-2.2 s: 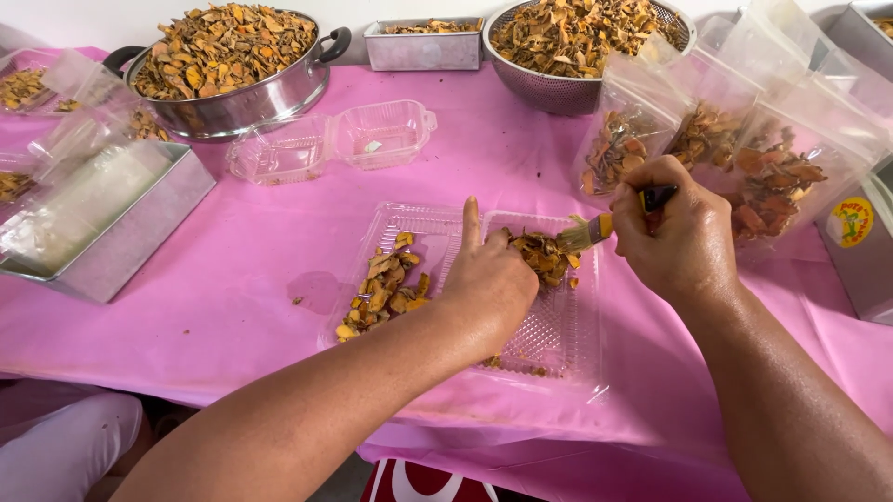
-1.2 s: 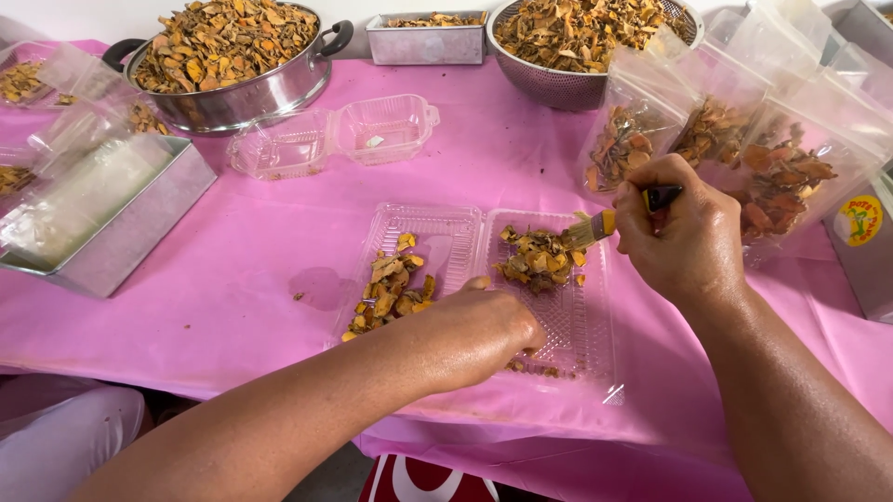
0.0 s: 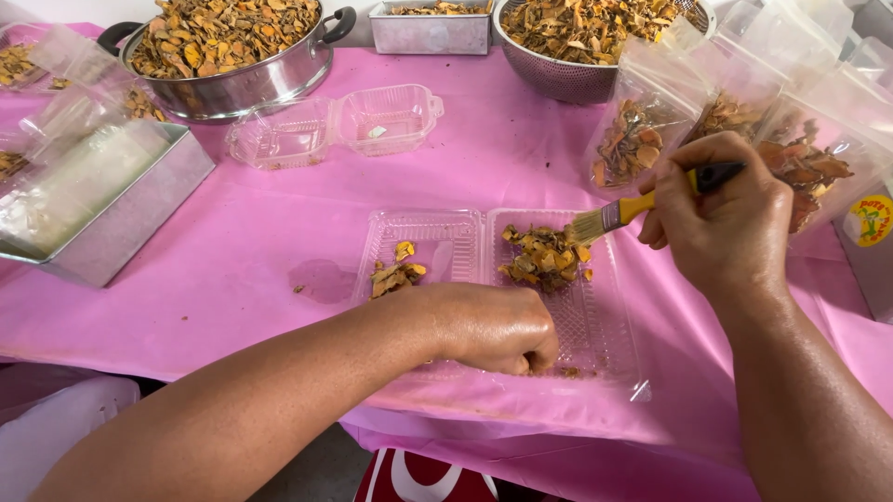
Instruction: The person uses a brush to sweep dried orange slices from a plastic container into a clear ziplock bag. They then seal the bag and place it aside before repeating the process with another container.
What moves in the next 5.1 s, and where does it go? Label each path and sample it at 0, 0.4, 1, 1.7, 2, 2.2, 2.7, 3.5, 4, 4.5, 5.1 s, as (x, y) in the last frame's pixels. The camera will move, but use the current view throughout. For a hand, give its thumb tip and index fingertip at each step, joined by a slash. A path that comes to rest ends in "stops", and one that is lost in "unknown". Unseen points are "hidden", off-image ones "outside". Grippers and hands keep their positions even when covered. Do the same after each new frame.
yellow-handled brush: (642, 204) (693, 179) (687, 168) (652, 201) (697, 179) (692, 196) (628, 264) (643, 254) (694, 313) (631, 213) (389, 128)
left hand: (506, 354)/(508, 368) (543, 279)/(553, 270) (557, 222)/(556, 221) (511, 185)/(498, 199) (398, 163)/(418, 139) (410, 175)/(412, 164) (416, 215)/(426, 211) (417, 213)/(442, 207) (424, 216)/(444, 209) (419, 213)/(430, 222) (422, 199)/(423, 202)
right hand: (660, 166)/(667, 175) (763, 134)/(768, 151) (750, 128)/(748, 146) (667, 174)/(669, 173) (737, 144)/(738, 155) (734, 148)/(731, 158) (640, 223)/(620, 231) (671, 219)/(677, 213) (704, 267)/(689, 270) (633, 265)/(616, 241) (402, 147)/(386, 131)

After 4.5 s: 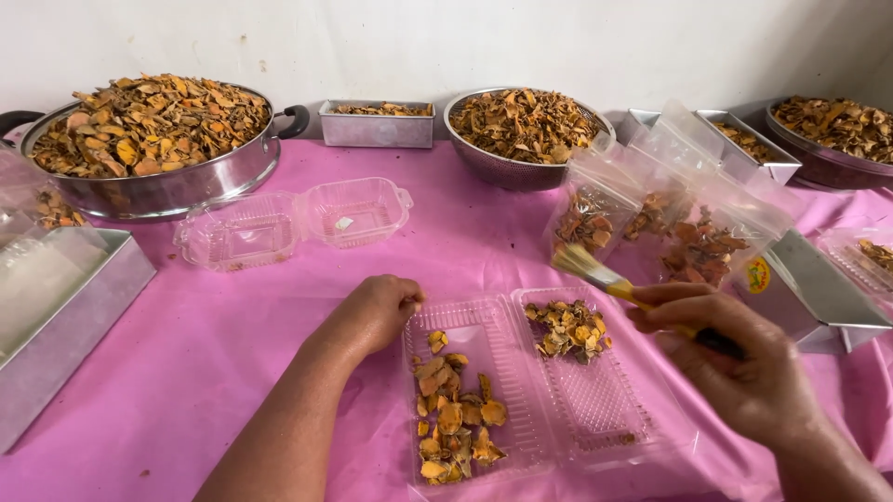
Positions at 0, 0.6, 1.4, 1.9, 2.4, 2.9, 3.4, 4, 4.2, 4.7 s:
yellow-handled brush: (642, 297) (363, 222) (362, 212) stops
clear ziplock bag: hidden hidden hidden hidden (634, 181) (531, 246) (540, 258) (543, 267) (544, 273) (553, 288)
left hand: (415, 305)/(424, 311) (411, 289)/(408, 291) (395, 289)/(423, 277) (411, 283)/(414, 269) (519, 247)/(479, 174) (551, 283)/(537, 153) (566, 315)/(535, 188) (545, 300)/(540, 223) (533, 312)/(544, 220) (549, 326)/(555, 225)
right hand: (663, 342)/(642, 323) (388, 241)/(370, 227) (803, 259)/(805, 257) (884, 243)/(856, 254) (699, 217)/(689, 222) (558, 254)/(555, 254) (563, 254)/(549, 256) (564, 280)/(548, 285) (550, 301)/(523, 256) (556, 287)/(526, 264)

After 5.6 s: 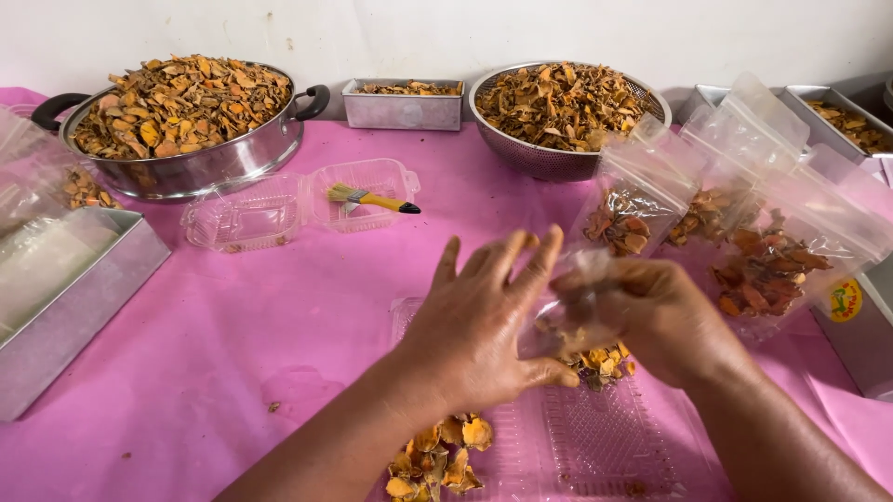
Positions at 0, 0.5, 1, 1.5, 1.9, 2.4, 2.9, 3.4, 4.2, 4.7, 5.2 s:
clear ziplock bag: (569, 307) (553, 292) (554, 313) (527, 313) (534, 315) (545, 319) (550, 301) (551, 298) (538, 285) (531, 296) (539, 299)
small heap of dried orange slices: (597, 363) (597, 363) (597, 363) (569, 352) (584, 356) (583, 352) (579, 356) (573, 357) (560, 357) (579, 369) (573, 373)
left hand: (569, 385)/(553, 229) (532, 341)/(509, 207) (548, 369)/(550, 260) (504, 348)/(512, 267) (513, 354)/(515, 268) (535, 363)/(534, 280) (546, 351)/(535, 260) (555, 342)/(539, 255) (523, 317)/(529, 238) (519, 338)/(518, 247) (533, 336)/(532, 266)
right hand: (575, 304)/(557, 297) (584, 310)/(554, 288) (559, 324)/(525, 308) (580, 364)/(559, 323) (582, 333)/(564, 311) (592, 321)/(576, 296) (582, 284)/(563, 276) (570, 298)/(564, 276) (563, 358)/(556, 338) (597, 303)/(585, 278) (559, 303)/(561, 283)

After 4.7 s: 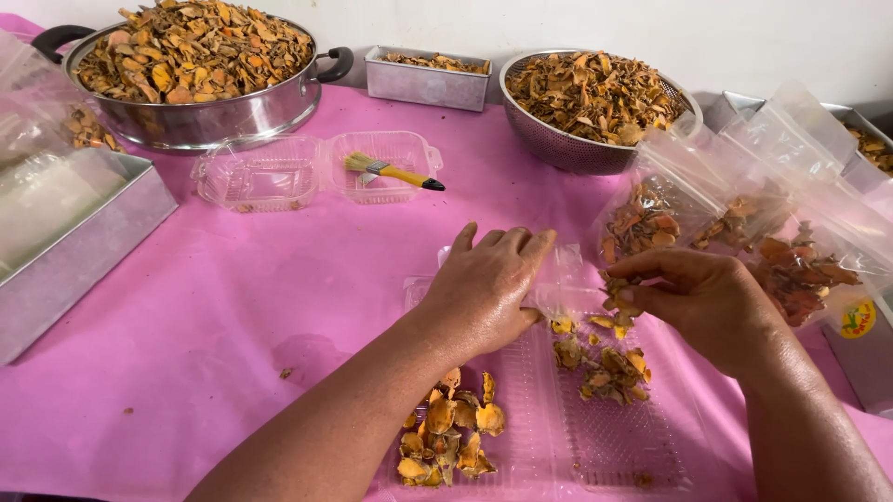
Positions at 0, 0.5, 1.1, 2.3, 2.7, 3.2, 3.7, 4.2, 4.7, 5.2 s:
clear ziplock bag: (558, 283) (568, 287) (574, 270) (586, 281) (588, 276) (549, 264) (547, 267) (550, 263) (565, 280) (582, 280)
small heap of dried orange slices: (608, 360) (607, 362) (604, 367) (604, 367) (604, 367) (574, 342) (567, 338) (596, 358) stops
left hand: (541, 325)/(550, 232) (557, 324)/(566, 252) (563, 315)/(560, 226) (607, 336)/(594, 228) (605, 330)/(594, 233) (538, 291)/(536, 215) (536, 297)/(532, 235) (533, 296)/(531, 242) (549, 319)/(557, 237) (588, 335)/(577, 235)
right hand: (623, 296)/(614, 270) (587, 293)/(592, 273) (624, 264)/(619, 252) (615, 333)/(593, 266) (603, 337)/(571, 297) (573, 363)/(544, 306) (548, 353)/(545, 315) (572, 328)/(562, 314) (595, 299)/(590, 269) (611, 275)/(614, 265)

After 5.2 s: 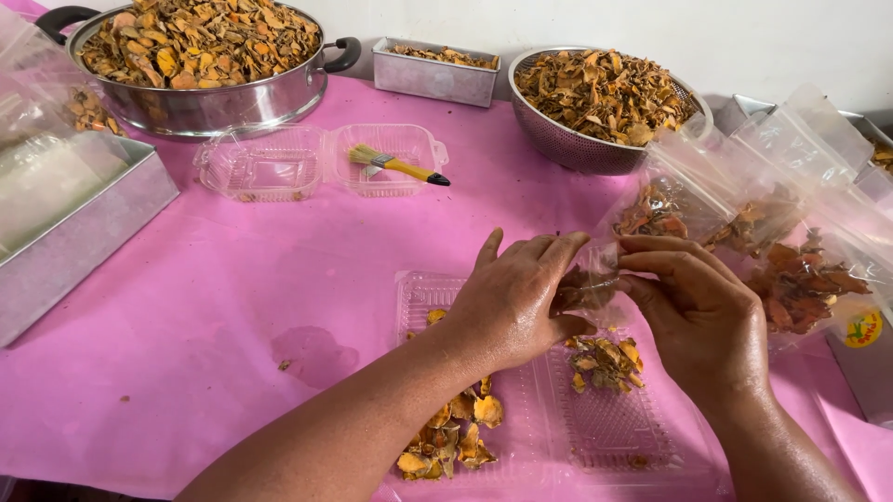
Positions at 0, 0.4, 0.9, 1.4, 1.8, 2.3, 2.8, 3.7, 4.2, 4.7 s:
clear ziplock bag: (586, 282) (585, 261) (595, 270) (536, 203) (561, 252) (563, 268) (566, 277) (583, 274) (597, 265) (576, 260)
small heap of dried orange slices: (604, 363) (604, 363) (604, 363) (595, 354) (586, 341) (570, 340) (581, 305) (580, 282) (580, 272) (560, 270)
left hand: (590, 338)/(582, 236) (600, 317)/(590, 212) (609, 330)/(603, 229) (557, 212)/(539, 155) (556, 293)/(555, 209) (543, 297)/(561, 219) (522, 301)/(562, 226) (605, 324)/(587, 230) (601, 326)/(590, 220) (570, 300)/(571, 206)
right hand: (616, 278)/(619, 268) (662, 271)/(657, 266) (679, 272)/(671, 265) (611, 381)/(571, 333) (590, 362)/(566, 321) (583, 340)/(567, 322) (604, 292)/(603, 245) (631, 296)/(627, 266) (608, 317)/(609, 262) (657, 260)/(635, 251)

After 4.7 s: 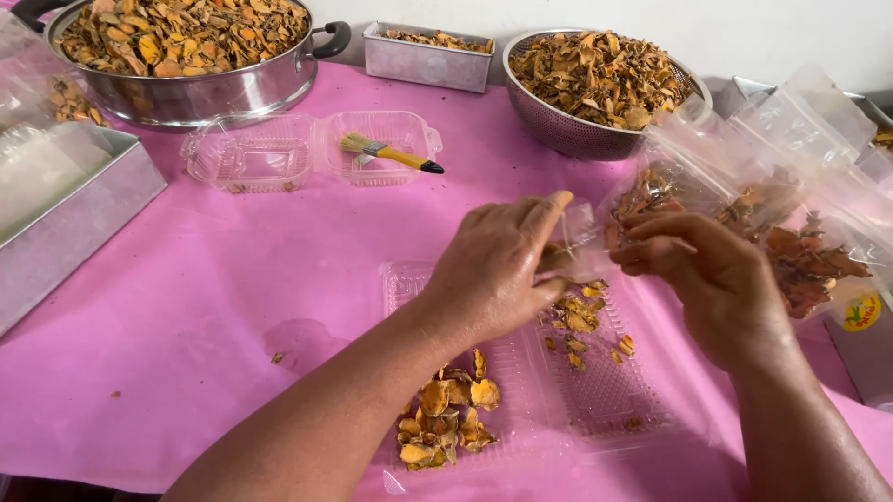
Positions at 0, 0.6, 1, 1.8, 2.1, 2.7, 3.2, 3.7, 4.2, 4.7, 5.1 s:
clear ziplock bag: (572, 248) (556, 258) (564, 269) (573, 266) (572, 257) (570, 247) (560, 252) (562, 258) (564, 262) (574, 270) (569, 246)
small heap of dried orange slices: (557, 259) (540, 263) (551, 272) (570, 271) (567, 263) (560, 253) (556, 254) (556, 260) (561, 264) (572, 277) (566, 249)
left hand: (566, 289)/(566, 193) (533, 287)/(552, 210) (547, 305)/(563, 216) (569, 309)/(571, 221) (573, 304)/(571, 214) (574, 292)/(570, 200) (546, 284)/(558, 204) (546, 290)/(562, 214) (549, 304)/(567, 216) (573, 323)/(580, 234) (587, 295)/(575, 190)
right hand: (655, 247)/(633, 239) (568, 354)/(551, 314) (610, 275)/(613, 231) (606, 273)/(611, 263) (613, 269)/(607, 231) (644, 252)/(628, 238) (559, 335)/(555, 306) (550, 353)/(543, 329) (586, 328)/(573, 316) (619, 262)/(614, 248) (610, 302)/(599, 275)

